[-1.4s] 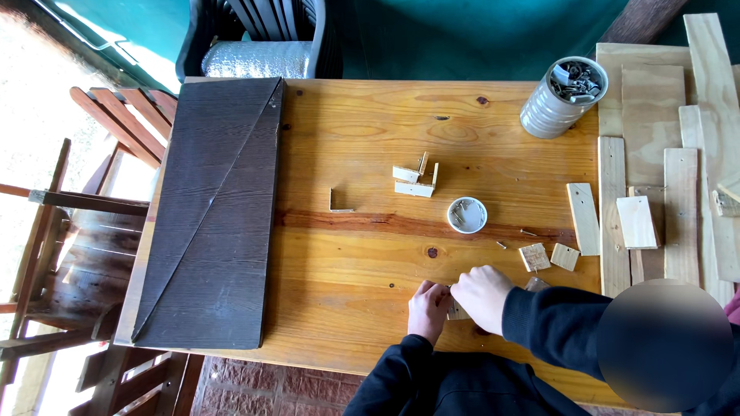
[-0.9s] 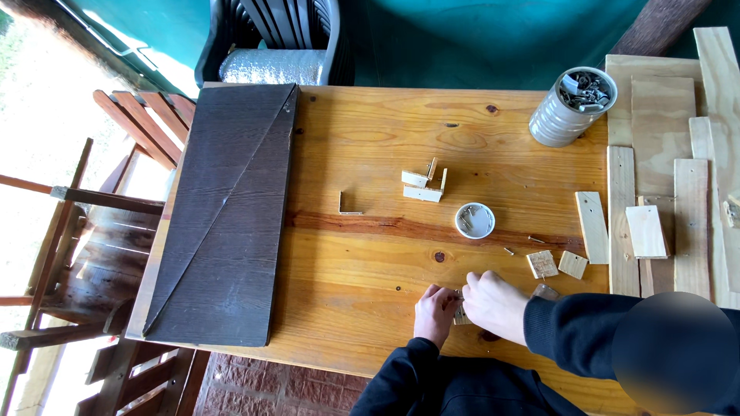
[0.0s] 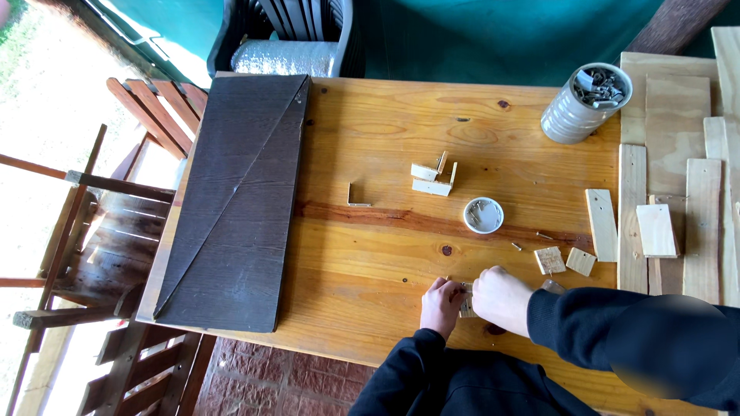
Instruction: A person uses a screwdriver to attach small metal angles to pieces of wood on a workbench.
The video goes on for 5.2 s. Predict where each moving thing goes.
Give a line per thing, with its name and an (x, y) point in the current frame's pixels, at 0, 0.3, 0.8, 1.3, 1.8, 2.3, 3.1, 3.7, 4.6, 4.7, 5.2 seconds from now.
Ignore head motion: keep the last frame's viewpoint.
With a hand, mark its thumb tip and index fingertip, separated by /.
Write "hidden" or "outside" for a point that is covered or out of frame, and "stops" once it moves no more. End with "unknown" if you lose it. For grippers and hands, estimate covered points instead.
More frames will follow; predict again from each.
green-handled screwdriver: hidden (468, 291) (497, 292) (496, 284) (485, 269) (485, 269) (485, 269) (498, 291) (528, 281) (519, 278) (501, 284)
small screw: hidden hidden (447, 278) (448, 278) (450, 276) hidden hidden hidden (431, 270) stops
left hand: (465, 295)/(463, 290) (464, 295)/(462, 290) (465, 294)/(461, 291) (462, 308)/(458, 284) (463, 320)/(458, 282) (458, 304)/(450, 278) (461, 306)/(457, 279) (465, 308)/(458, 277) (429, 282)/(430, 271) (449, 290)/(450, 284) (465, 292)/(462, 289)
right hand: (492, 297)/(492, 303) (489, 295)/(492, 301) (503, 290)/(511, 293) (502, 306)/(509, 298) (484, 299)/(489, 300) (474, 290)/(478, 290) (460, 288)/(461, 287) (518, 316)/(508, 302) (516, 291)/(524, 279) (507, 289)/(515, 276) (491, 296)/(501, 280)

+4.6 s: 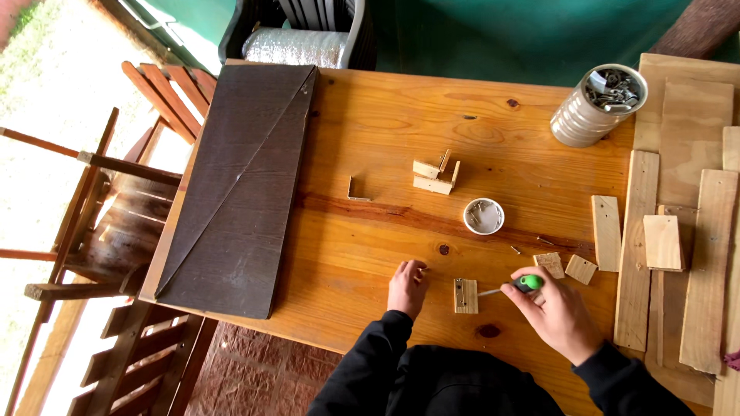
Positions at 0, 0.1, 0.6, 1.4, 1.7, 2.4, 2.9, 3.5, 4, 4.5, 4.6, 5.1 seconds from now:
green-handled screwdriver: (517, 285) (509, 282) (490, 287) (487, 289) (489, 290) (477, 288) (475, 284) (467, 290) (471, 290) (474, 295) (477, 292) (472, 296)
left hand: (424, 279)/(426, 269) (443, 288)/(445, 282) (460, 292)/(457, 288) (460, 292)/(457, 289) (459, 292)/(457, 288) (458, 290)/(454, 290) (461, 294)/(457, 288) stops
right hand: (506, 295)/(516, 283) (498, 292)/(508, 279) (481, 297)/(493, 282) (476, 298)/(489, 284) (477, 298)/(491, 285) (465, 292)/(480, 269) (467, 285)/(468, 255) (462, 297)/(468, 269) (479, 295)/(472, 274) (477, 295)/(475, 281) (487, 294)/(479, 274) (471, 302)/(468, 280)

